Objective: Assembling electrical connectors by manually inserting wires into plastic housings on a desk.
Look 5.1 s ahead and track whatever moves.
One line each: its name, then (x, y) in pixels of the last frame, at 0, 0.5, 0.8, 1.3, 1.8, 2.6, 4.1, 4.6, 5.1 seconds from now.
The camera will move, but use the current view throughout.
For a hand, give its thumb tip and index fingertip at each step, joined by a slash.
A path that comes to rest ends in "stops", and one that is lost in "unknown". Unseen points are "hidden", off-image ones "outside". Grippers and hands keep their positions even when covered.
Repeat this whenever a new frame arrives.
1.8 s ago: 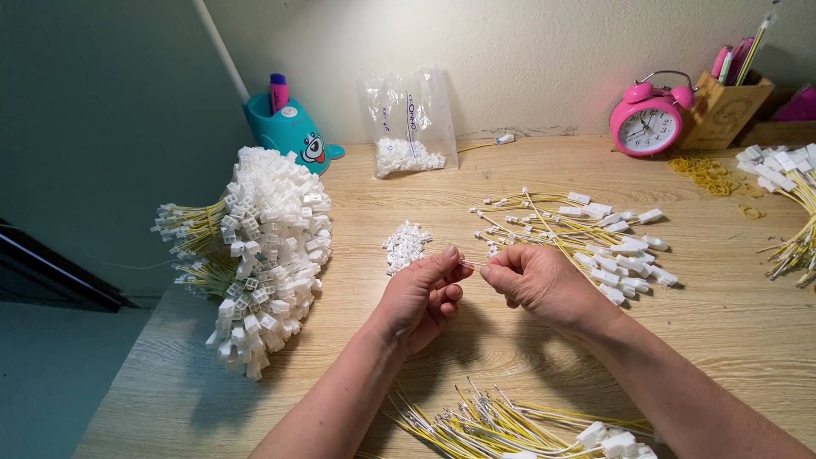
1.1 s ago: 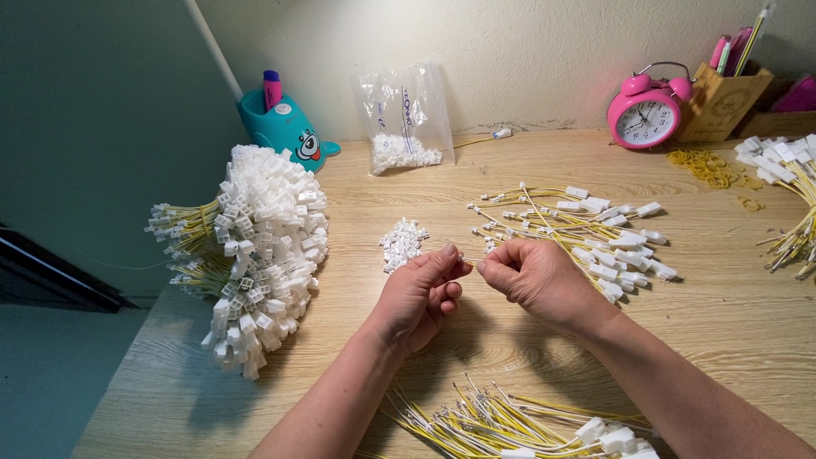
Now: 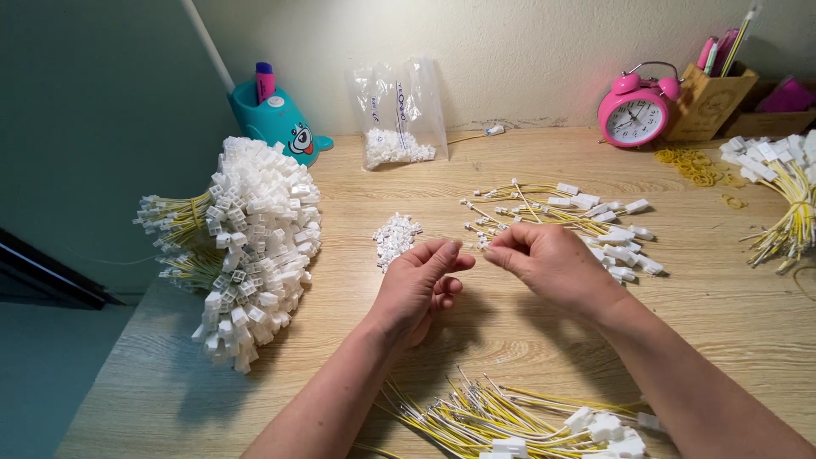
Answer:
yellow and white wire pair with white plug: (486, 252) (530, 289) (530, 289) (530, 289) (530, 289) hidden hidden hidden hidden
yellow and white wire pair with white plug: hidden (565, 400) (583, 401) (560, 286) (517, 280) (513, 286) (482, 275) stops
left hand: (455, 241)/(459, 247) (468, 264)/(471, 254) (474, 269)/(475, 261) (465, 265)/(473, 256) (465, 251)/(469, 256) (461, 252)/(470, 259) (417, 272)/(413, 260) (406, 272)/(407, 261) (411, 268)/(410, 266)
right hand: (493, 255)/(490, 255) (554, 376)/(545, 370) (635, 405)/(610, 386) (619, 321)/(617, 303) (548, 296)/(545, 294) (538, 309)/(536, 280) (481, 274)/(486, 280) stops

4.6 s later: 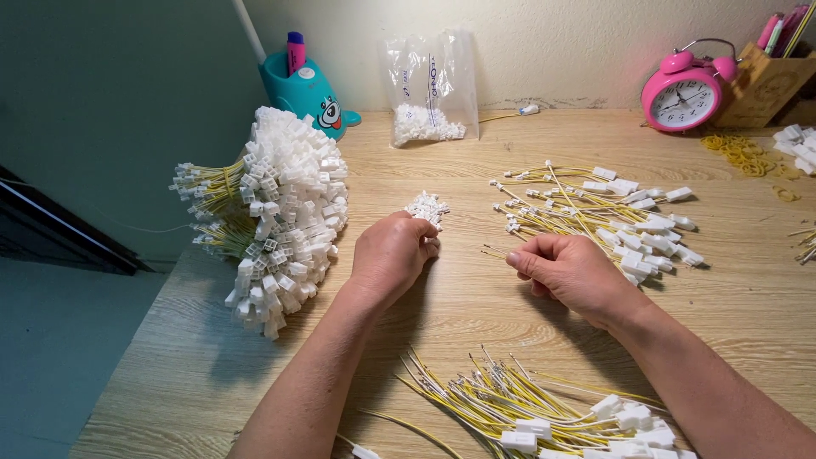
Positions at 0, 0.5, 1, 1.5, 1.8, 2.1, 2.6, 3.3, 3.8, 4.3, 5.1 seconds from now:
tiny white connector housing: hidden hidden (475, 226) (480, 232) (484, 233) (489, 234) (490, 237) (490, 236) (490, 237) (492, 240) (496, 243)
left hand: (433, 251)/(434, 240) (438, 247)/(437, 245) (471, 225)/(473, 218) (474, 226)/(485, 224) (480, 226)/(488, 228) (483, 228)/(488, 231) (485, 227)/(491, 232) (483, 228)/(491, 232) (483, 228)/(491, 233) (485, 230)/(494, 237) (492, 234)/(497, 241)

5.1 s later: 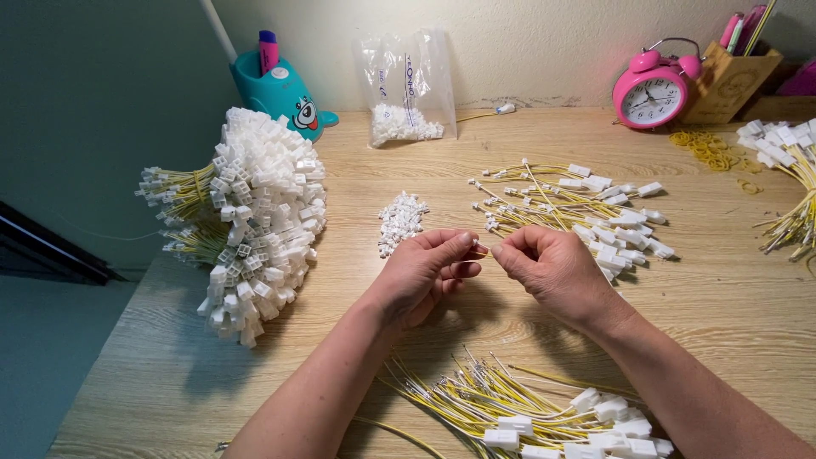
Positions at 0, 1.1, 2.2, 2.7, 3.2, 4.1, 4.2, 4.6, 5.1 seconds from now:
yellow and white wire pair with white plug: (495, 251) (495, 252) (498, 252) (502, 251) (499, 253) (532, 273) (532, 273) (532, 273) hidden
yellow and white wire pair with white plug: (558, 380) (558, 380) (558, 380) (558, 380) (558, 380) (558, 380) (574, 397) (541, 280) (497, 263)
tiny white connector housing: (474, 242) (465, 237) (472, 241) (477, 241) (481, 243) (485, 255) hidden hidden hidden
left hand: (470, 233)/(475, 240) (461, 228)/(460, 227) (467, 232)/(466, 229) (471, 234)/(468, 230) (477, 236)/(474, 232) (481, 251)/(479, 238) (481, 251)/(479, 237) (473, 245)/(479, 235) (484, 252)/(487, 249)
right hand: (499, 252)/(500, 255) (485, 250)/(494, 253) (495, 248)/(500, 256) (500, 247)/(504, 256) (497, 246)/(503, 256) (650, 411)/(631, 382) (648, 403)/(640, 382) (602, 310)/(604, 291) (535, 276)/(537, 263)

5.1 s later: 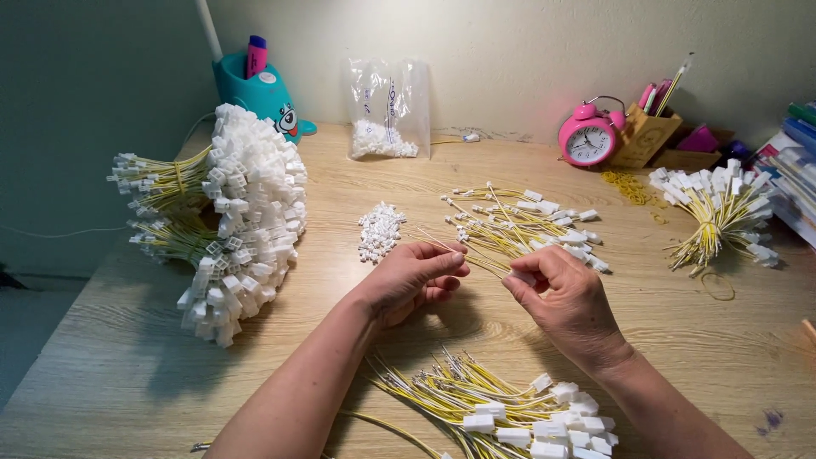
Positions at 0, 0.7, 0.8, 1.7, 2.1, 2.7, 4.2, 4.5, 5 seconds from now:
yellow and white wire pair with white plug: (487, 261) (488, 268) (486, 268) (463, 257) (457, 253) (463, 263) (466, 263) (470, 255) (481, 252)
left hand: (465, 256)/(463, 256) (436, 232)/(439, 238) (438, 233)/(440, 237) (438, 236)/(439, 234) (444, 242)/(437, 231) (391, 219)/(393, 208) (423, 258)/(417, 263) (435, 248)/(439, 245) (442, 249)/(441, 240)
right hand: (508, 279)/(511, 267) (516, 294)/(511, 298) (510, 300)/(506, 298) (463, 262)/(464, 254) (453, 258)/(457, 262) (458, 269)/(459, 268) (462, 266)/(460, 267) (466, 258)/(464, 260) (476, 253)/(474, 253)

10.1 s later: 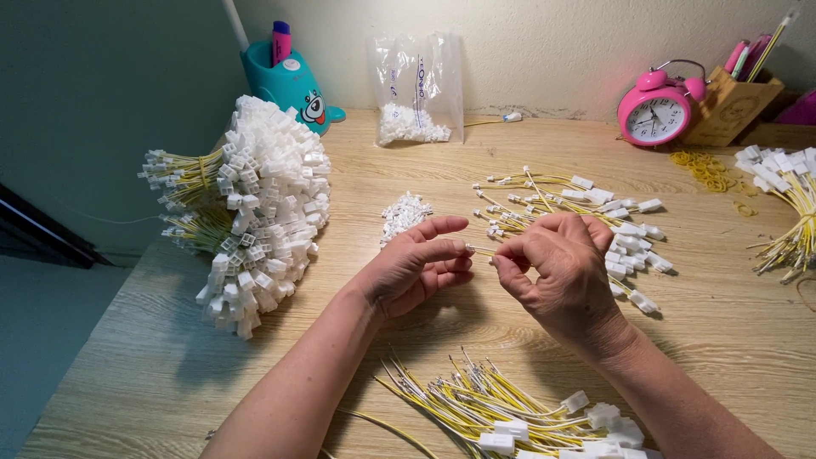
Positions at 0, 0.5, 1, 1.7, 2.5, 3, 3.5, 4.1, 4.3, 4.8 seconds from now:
yellow and white wire pair with white plug: (495, 256) (494, 256) (495, 260) (496, 258) (495, 257) (496, 258) (495, 261) (496, 260) (504, 256) (543, 282)
tiny white connector housing: (469, 247) (470, 248) (472, 252) (472, 251) (472, 251) (473, 252) (476, 254) (478, 254) (477, 249) (502, 272)
right hand: (493, 253)/(501, 262) (491, 253)/(502, 264) (497, 255)/(506, 269) (493, 255)/(502, 265) (493, 254)/(501, 261) (492, 254)/(501, 263) (491, 256)/(500, 265) (491, 254)/(500, 262) (493, 255)/(501, 255) (533, 380)/(523, 372)

